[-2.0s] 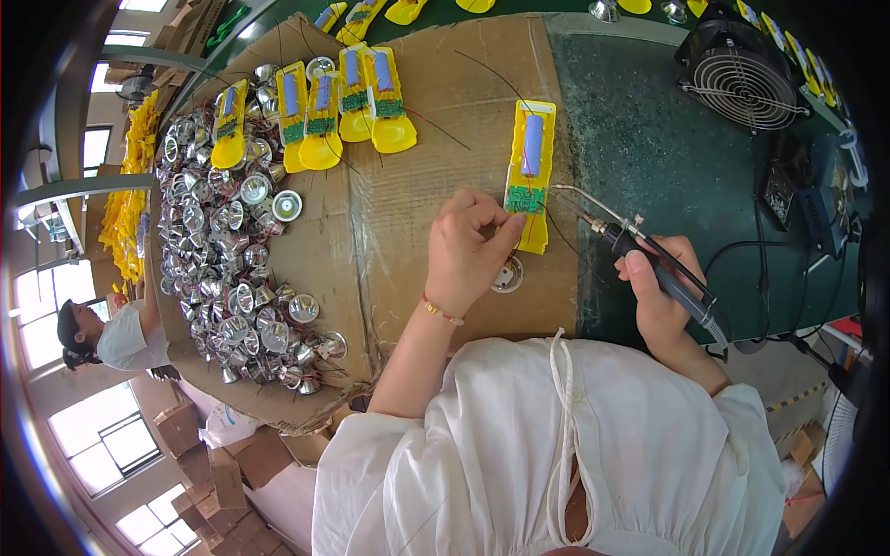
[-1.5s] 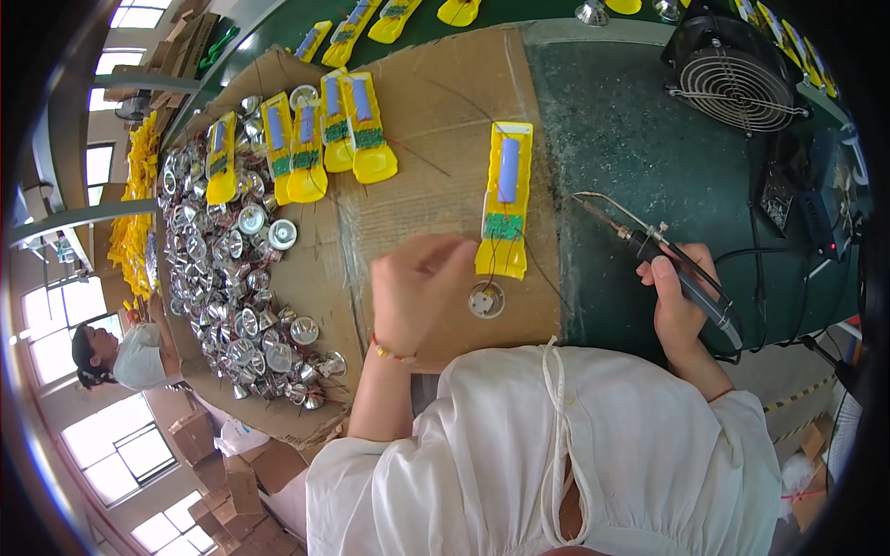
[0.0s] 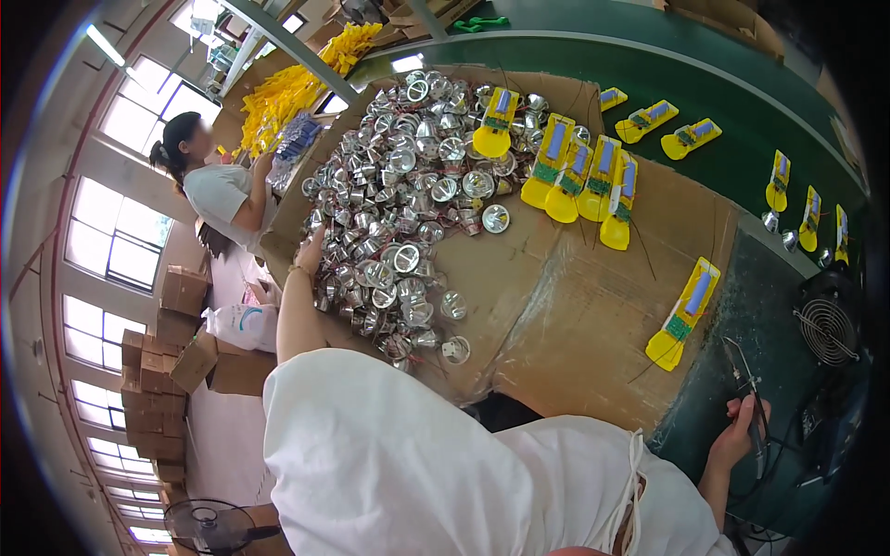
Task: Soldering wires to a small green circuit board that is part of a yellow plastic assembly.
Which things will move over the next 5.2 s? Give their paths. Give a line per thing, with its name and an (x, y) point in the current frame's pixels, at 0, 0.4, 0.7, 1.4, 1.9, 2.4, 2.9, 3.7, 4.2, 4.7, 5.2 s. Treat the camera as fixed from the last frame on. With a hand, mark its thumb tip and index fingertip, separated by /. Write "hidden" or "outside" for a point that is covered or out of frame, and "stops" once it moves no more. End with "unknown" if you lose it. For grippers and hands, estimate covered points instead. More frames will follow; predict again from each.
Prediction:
soldering iron: (752, 403) (752, 402) (749, 397) (746, 405) (744, 408) (739, 406) (742, 404) (746, 397) (745, 400) (745, 400) (734, 413)
pile of silver reflectors: (400, 208) (402, 225) (424, 234) (431, 216) (423, 214) stops
left hand: (322, 220)/(313, 233) (346, 224)/(364, 236) (388, 193)/(410, 205) (523, 329)/(469, 287) (603, 235)/(584, 222) (608, 266)/(607, 259) (593, 378)/(588, 340) (621, 334)/(615, 331) (613, 328)/(606, 319) (593, 326)/(586, 319) (635, 339)/(632, 331)
right hand: (752, 395)/(746, 397) (749, 395)/(748, 392) (749, 393)/(748, 388) (745, 397)/(743, 393) (743, 397)/(743, 395) (741, 400)/(739, 395) (741, 399)/(740, 396) (748, 394)/(743, 394) (744, 396)/(740, 394) (744, 391)/(740, 391) (722, 404)/(728, 397)

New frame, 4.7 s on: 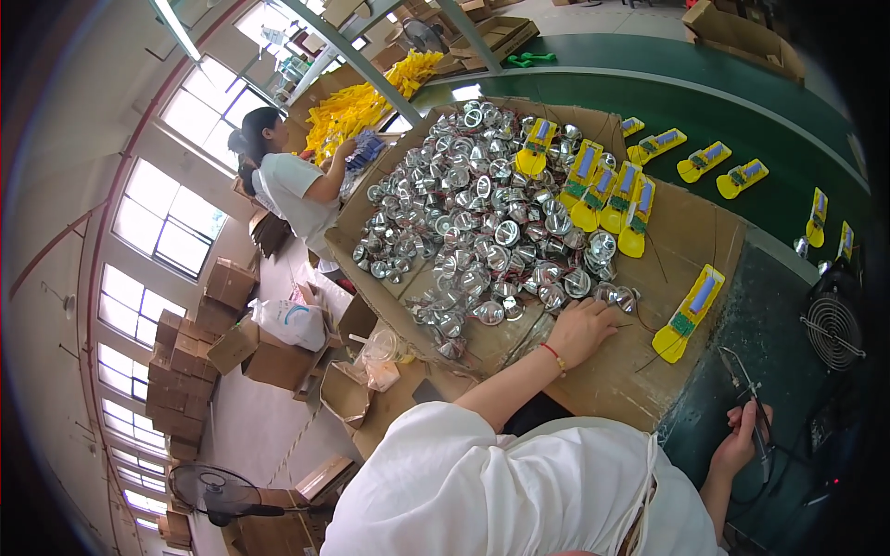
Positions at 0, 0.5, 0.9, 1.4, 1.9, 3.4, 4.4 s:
soldering iron: (754, 410) (740, 419) (742, 417) (745, 412) (747, 399) (722, 425) (718, 410)
left hand: (613, 330)/(608, 323) (648, 340)/(647, 333) (656, 338)/(652, 337) (659, 355)/(654, 351) (660, 367)/(658, 361) (652, 343)/(648, 340) (658, 336)/(650, 336)
right hand: (752, 401)/(749, 401) (729, 409)/(736, 404) (733, 410)/(739, 405) (736, 403)/(742, 396) (747, 395)/(745, 394) (708, 407)/(722, 403) (708, 388)/(716, 387)

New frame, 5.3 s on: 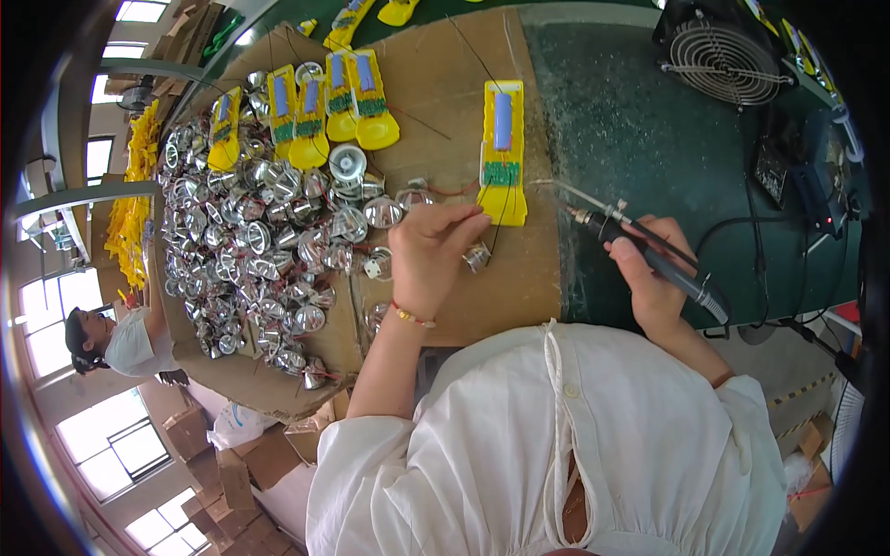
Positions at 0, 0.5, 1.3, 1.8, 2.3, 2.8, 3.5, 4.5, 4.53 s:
soldering iron: (642, 250) (623, 242) (656, 244) (686, 237) (667, 229) (667, 214) (685, 193) (692, 199) (691, 199)
yellow assembly with battery and circuit board: (502, 153) (502, 153) (502, 153) (587, 44) outside stops
yellow assembly with battery and circuit board: hidden outside outside outside outside (446, 109) stops
silver reflector with wires: (476, 256) hidden hidden (571, 102) outside stops
left hand: (481, 219)/(472, 207) (498, 200)/(487, 197) (486, 193)/(472, 186) (545, 79)/(529, 90) outside (464, 149)/(459, 147) (437, 209)/(427, 194) (515, 185)/(507, 186) (517, 185)/(508, 186)
right hand: (614, 241)/(625, 228) (590, 235)/(604, 225) (629, 229)/(639, 219) (655, 218)/(667, 215) (642, 218)/(654, 212) (654, 208)/(660, 201) (681, 186)/(676, 185) stops

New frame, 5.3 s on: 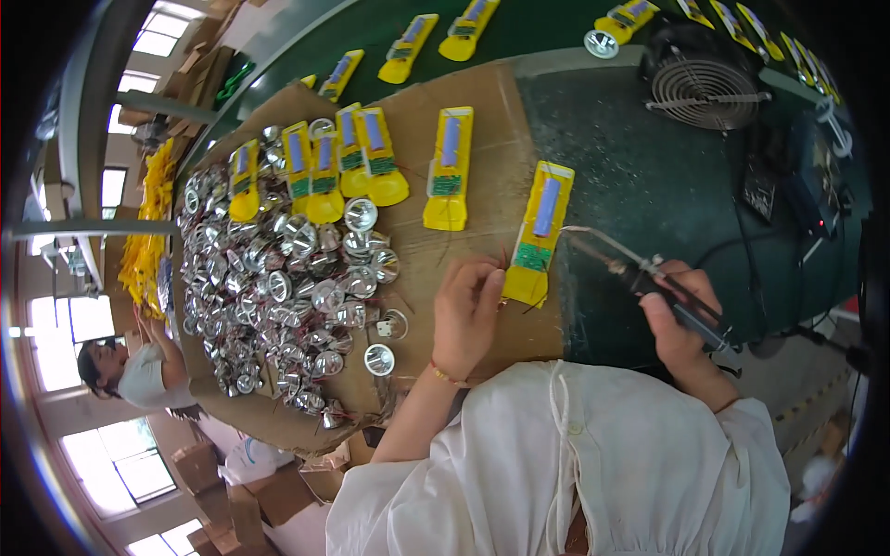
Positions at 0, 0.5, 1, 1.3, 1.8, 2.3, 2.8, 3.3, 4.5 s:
soldering iron: (665, 295) (644, 313) (641, 309) (642, 305) (635, 316) (640, 320) (645, 320) (648, 322) (674, 255)
silver reflector with wires: (501, 300) (513, 307) (507, 311) (505, 311) (506, 309) hidden hidden hidden (576, 32)
left hand: (496, 273)/(494, 272) (512, 282)/(510, 279) (509, 283)/(506, 282) (507, 285)/(506, 283) (508, 284)/(507, 283) (503, 280)/(501, 278) (519, 294)/(515, 290) (517, 294)/(514, 292) (521, 28)/(494, 4)
right hand: (642, 296)/(656, 277) (616, 310)/(631, 298) (607, 299)/(618, 290) (612, 298)/(622, 288) (606, 307)/(621, 296) (615, 316)/(630, 303) (613, 312)/(627, 301) (618, 317)/(634, 307) (656, 251)/(670, 248)

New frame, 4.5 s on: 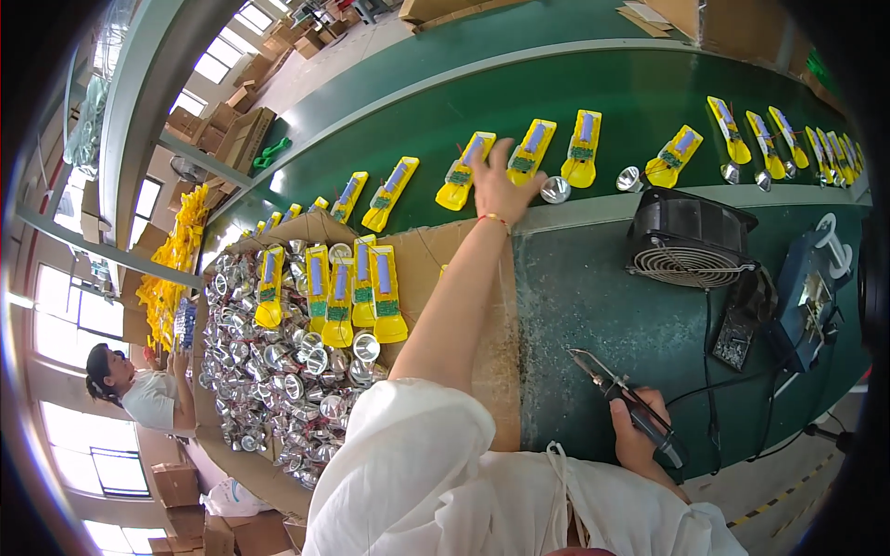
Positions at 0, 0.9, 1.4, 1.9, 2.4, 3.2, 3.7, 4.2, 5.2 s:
soldering iron: (629, 403) (643, 396) (626, 417) (565, 454) (565, 450) (570, 450) (563, 437) (570, 443) (615, 414)
yellow assembly with battery and circuit board: (528, 153) (490, 358) (584, 175) stops
silver reflector with wires: hidden (380, 390) (378, 385) (455, 441) hidden hidden hidden (562, 209) (562, 209)
left hand: (523, 171)/(499, 144) (505, 409)/(481, 368) (387, 399)/(387, 393) (465, 416)/(464, 415) (469, 412)/(466, 414) (469, 410)/(466, 416) (467, 409)/(465, 413) (467, 409)/(464, 413) (520, 181)/(496, 138)
right hand: (612, 400)/(626, 397) (629, 390)/(635, 381) (611, 412)/(620, 401) (536, 446)/(550, 436) (535, 439)/(548, 430) (543, 440)/(556, 429) (537, 427)/(550, 421) (545, 434)/(556, 424) (590, 401)/(604, 396)

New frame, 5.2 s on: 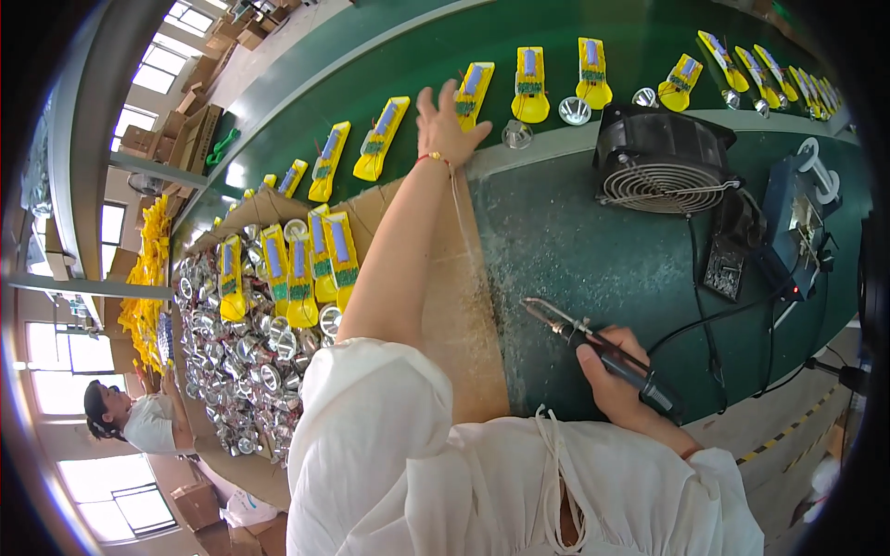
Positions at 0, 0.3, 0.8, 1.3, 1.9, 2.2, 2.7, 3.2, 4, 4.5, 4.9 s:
soldering iron: (609, 357) (615, 348) (620, 342) (599, 383) (554, 407) (551, 405) (548, 401) (546, 397) (616, 363) (611, 353) (618, 346)
yellow assembly with battery and circuit board: (390, 283) (390, 283) (390, 283) (390, 283) (390, 283) (390, 283) (390, 283) (390, 283) (390, 283) (389, 288) (446, 340)
yellow assembly with battery and circuit board: (471, 97) (453, 190) (459, 328) (459, 328) (459, 328) (459, 328) (459, 328) (459, 328) (477, 264) (495, 108) (495, 108)
silver reflector with wires: hidden hidden hidden hidden hidden hidden hidden hidden (448, 360) (481, 163) (481, 163)
left hand: (477, 124)/(447, 83) (461, 240)/(464, 196) (375, 370)/(361, 360) (379, 378)/(377, 376) (444, 367)/(438, 365) (447, 364)/(443, 364) (446, 362)/(441, 363) (446, 361)/(441, 364) (456, 300)/(455, 305) (415, 261)/(405, 224) (441, 337)/(401, 306)
right hand: (580, 346)/(595, 340) (592, 342)/(603, 335) (605, 337)/(609, 326) (576, 374)/(586, 360) (522, 401)/(534, 389) (519, 400)/(532, 389) unknown

